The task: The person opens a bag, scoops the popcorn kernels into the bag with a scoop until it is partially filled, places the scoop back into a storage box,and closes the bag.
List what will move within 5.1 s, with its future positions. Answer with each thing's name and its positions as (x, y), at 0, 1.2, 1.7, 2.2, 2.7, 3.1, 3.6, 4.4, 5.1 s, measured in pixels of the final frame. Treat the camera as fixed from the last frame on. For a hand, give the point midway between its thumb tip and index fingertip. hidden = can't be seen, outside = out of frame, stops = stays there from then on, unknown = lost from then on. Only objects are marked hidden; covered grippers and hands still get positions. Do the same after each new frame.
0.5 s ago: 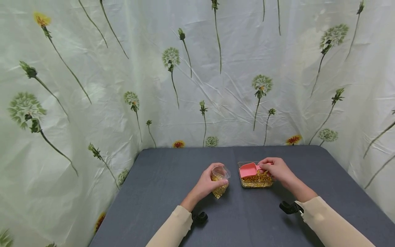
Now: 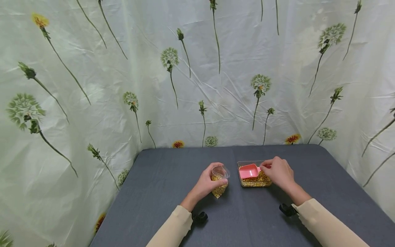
left hand: (224, 173) (224, 173) (221, 167) (219, 165) (221, 169) (220, 170) (217, 169) (214, 175) (215, 177)
right hand: (259, 169) (244, 168) (227, 177) (220, 183) (219, 185) (221, 185) (225, 184) (233, 179) (233, 175)

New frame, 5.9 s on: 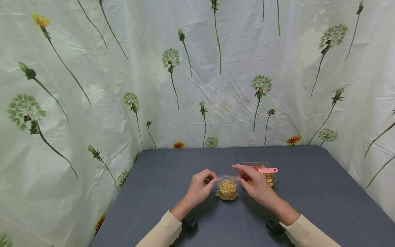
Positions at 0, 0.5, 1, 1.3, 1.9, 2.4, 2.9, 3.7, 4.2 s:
left hand: (216, 181) (219, 181) (220, 181) (222, 181) (225, 184) (227, 185) (224, 184) (220, 182) (216, 177)
right hand: (233, 175) (234, 182) (234, 182) (231, 183) (230, 183) (228, 185) (229, 184) (235, 181) (237, 175)

